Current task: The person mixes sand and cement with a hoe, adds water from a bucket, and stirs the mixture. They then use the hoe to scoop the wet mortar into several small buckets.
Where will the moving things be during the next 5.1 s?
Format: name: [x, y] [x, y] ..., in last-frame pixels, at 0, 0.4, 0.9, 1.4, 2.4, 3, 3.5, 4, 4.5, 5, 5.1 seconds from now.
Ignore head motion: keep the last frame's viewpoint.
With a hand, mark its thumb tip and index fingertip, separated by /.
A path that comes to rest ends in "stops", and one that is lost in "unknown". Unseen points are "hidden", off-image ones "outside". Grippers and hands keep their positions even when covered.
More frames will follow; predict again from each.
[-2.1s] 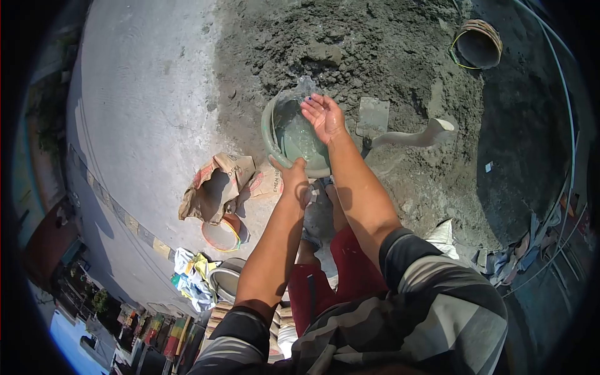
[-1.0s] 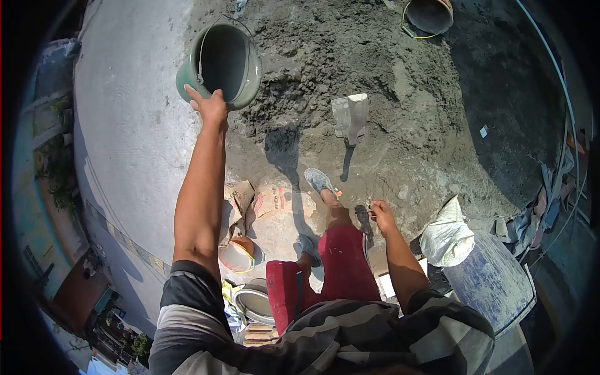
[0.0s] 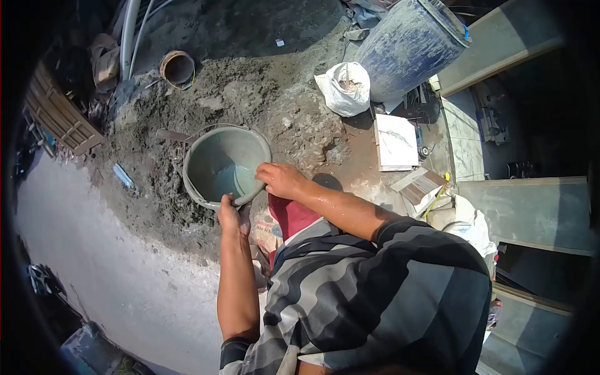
green plastic bucket: [227, 167] [429, 11] [472, 12] hidden hidden hidden hidden hidden hidden hidden hidden
hoe with wooden handle: [174, 137] [174, 137] [174, 137] [174, 137] [174, 137] [176, 166] [187, 183] [186, 185] [153, 191] [162, 194] [152, 197]
left hand: [227, 193]/[232, 192] [272, 165]/[269, 159] [251, 221]/[250, 219] [241, 244]/[238, 242] [201, 311]/[205, 310] [103, 281]/[106, 277] [166, 209]/[170, 203] [148, 208]/[150, 202] [110, 226]/[111, 226] [119, 208]/[121, 206] [108, 214]/[108, 212]
right hand: [272, 184]/[258, 174] [460, 53]/[458, 43] [503, 22]/[508, 24] [435, 143]/[435, 146] [232, 122]/[236, 121] [160, 170]/[169, 162] [174, 209]/[176, 204] [191, 176]/[190, 177] [143, 187]/[149, 188] [174, 181]/[179, 185] [157, 187]/[163, 190]

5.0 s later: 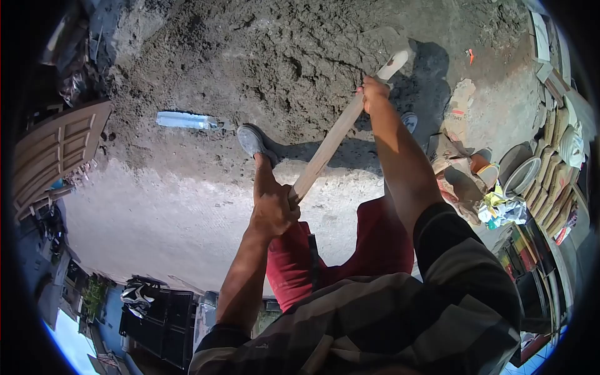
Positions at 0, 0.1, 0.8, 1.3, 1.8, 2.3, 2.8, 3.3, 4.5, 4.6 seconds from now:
hoe with wooden handle: [352, 112] [335, 128] [344, 98] [337, 103] [396, 167] [338, 126] [368, 128] [306, 104] [358, 158] [357, 151]
left hand: [296, 206]/[292, 198] [264, 236]/[259, 231] [356, 240]/[352, 239] [277, 193]/[273, 189] [299, 249]/[300, 235] [270, 145]/[268, 129] [276, 141]/[274, 126] [143, 159]/[144, 150] [308, 164]/[305, 151] [324, 154]/[319, 138]
right hand: [362, 78]/[367, 82] [335, 102]/[346, 103] [332, 108]/[348, 96] [345, 66]/[348, 71] [439, 153]/[438, 156] [374, 118]/[371, 120] [419, 118]/[415, 123] [319, 93]/[325, 102] [395, 150]/[392, 151] [387, 142]/[383, 144]

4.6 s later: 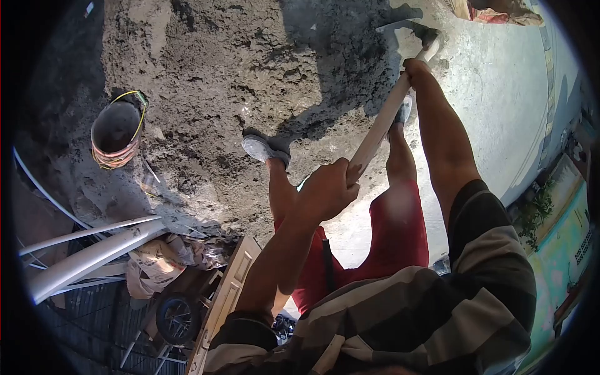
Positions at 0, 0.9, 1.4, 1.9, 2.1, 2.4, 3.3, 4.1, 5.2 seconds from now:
hoe with wooden handle: [399, 94] [364, 127] [300, 180] [323, 102] [308, 145] [303, 101] [274, 63] [286, 105] [328, 164]
left hand: [354, 185]/[341, 176] [322, 240]/[308, 225] [218, 301]/[213, 291] [328, 233]/[319, 226] [292, 282]/[284, 277] [306, 242]/[296, 235] [323, 180]/[314, 178] [366, 181]/[358, 179] [304, 284]/[298, 281]
right hand: [404, 61]/[405, 64] [371, 92]/[371, 96] [289, 177]/[295, 173] [315, 58]/[323, 60] [298, 139]/[311, 131] [292, 63]/[298, 58] [267, 62]/[272, 60] [266, 96]/[271, 91] [314, 171]/[326, 160]

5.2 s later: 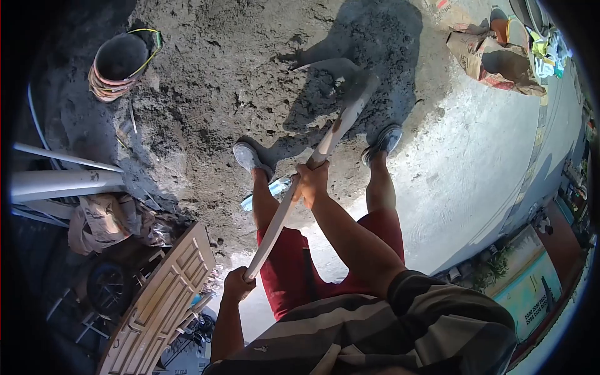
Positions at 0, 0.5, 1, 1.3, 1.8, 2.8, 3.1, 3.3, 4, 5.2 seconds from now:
hoe with wooden handle: [317, 161] [363, 120] [322, 141] [366, 74] [308, 179] [280, 182] [371, 163] [382, 132] [395, 97] [328, 75]
left hand: [257, 280]/[251, 275] [303, 249]/[290, 229] [234, 264]/[231, 253] [329, 199]/[318, 188] [245, 284]/[239, 279] [164, 269]/[161, 256] [265, 252]/[264, 242] [317, 231]/[310, 212] [329, 181]/[325, 173] [297, 174]/[291, 166]
right hand: [303, 162]/[316, 156] [354, 105]/[358, 107] [306, 160]/[321, 151] [363, 43]/[368, 45] [293, 178]/[306, 171] [266, 180]/[268, 177] [377, 144]/[379, 143] [389, 97]/[388, 99] [408, 73]/[405, 74] [333, 48]/[342, 51]

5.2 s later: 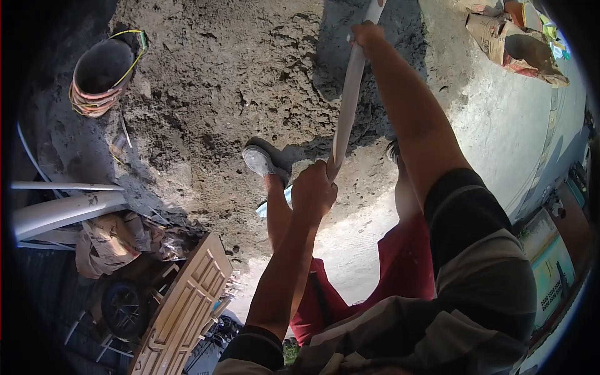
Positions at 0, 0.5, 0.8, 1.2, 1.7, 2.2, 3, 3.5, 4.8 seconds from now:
hoe with wooden handle: [356, 61] [332, 192] [435, 134] [335, 187] [322, 104] [322, 215] [339, 214] [150, 198] [118, 187]
orange bucket with pale interior: [102, 71] [102, 71] [102, 71] [102, 71] [102, 71] [102, 71] [102, 71] [102, 71] outside
orange bucket with dark interior: hidden hidden hidden hidden hidden hidden hidden [69, 128] outside
left hand: [328, 187]/[320, 178] [263, 300]/[259, 296] [360, 249]/[355, 237] [271, 316]/[266, 300] [331, 275]/[320, 256] [288, 330]/[284, 323] [282, 316]/[276, 311] [172, 308]/[165, 307] [151, 293]/[136, 286]
right hand: [356, 30]/[365, 33] [314, 200]/[328, 191] [433, 100]/[434, 99] [333, 159]/[345, 154] [307, 58]/[316, 51] [308, 216]/[324, 201] [327, 214]/[343, 194] [159, 150]/[172, 130] outside

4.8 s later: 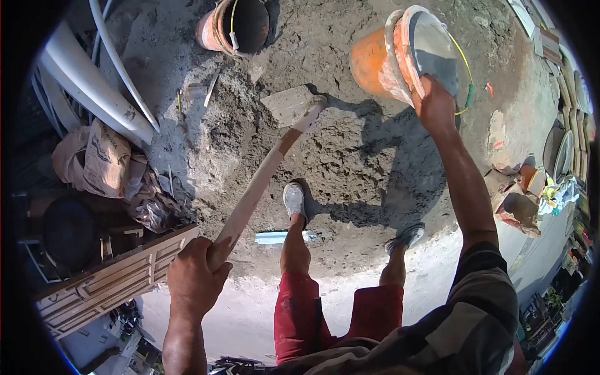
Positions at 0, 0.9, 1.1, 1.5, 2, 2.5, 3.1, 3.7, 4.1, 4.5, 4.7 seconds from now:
hoe with wooden handle: [277, 157] [326, 146] [327, 146] [332, 145] [330, 150] [367, 218] [440, 233] [441, 255] [522, 260] [461, 164] [465, 175]
orange bucket with pale interior: [422, 54] [492, 222] [477, 213] [471, 203] stops
orange bucket with dark interior: [384, 61] [436, 158] [436, 158] [436, 158] [451, 133] [450, 126] stops
left hand: [229, 268]/[212, 252] [242, 260]/[228, 246] [250, 257]/[237, 244] [265, 258]/[251, 245] [280, 271]/[266, 258] [341, 359]/[331, 340] [381, 317]/[377, 298] [475, 349]/[480, 312] unknown
right hand: [414, 89]/[420, 84] [483, 222]/[485, 224] [473, 212]/[475, 214] [441, 188]/[448, 192] [449, 144]/[446, 146] [364, 200]/[343, 202] [444, 204]/[441, 204] [416, 210]/[413, 211] [495, 203]/[488, 203] [479, 147]/[478, 148] [484, 158]/[484, 159]

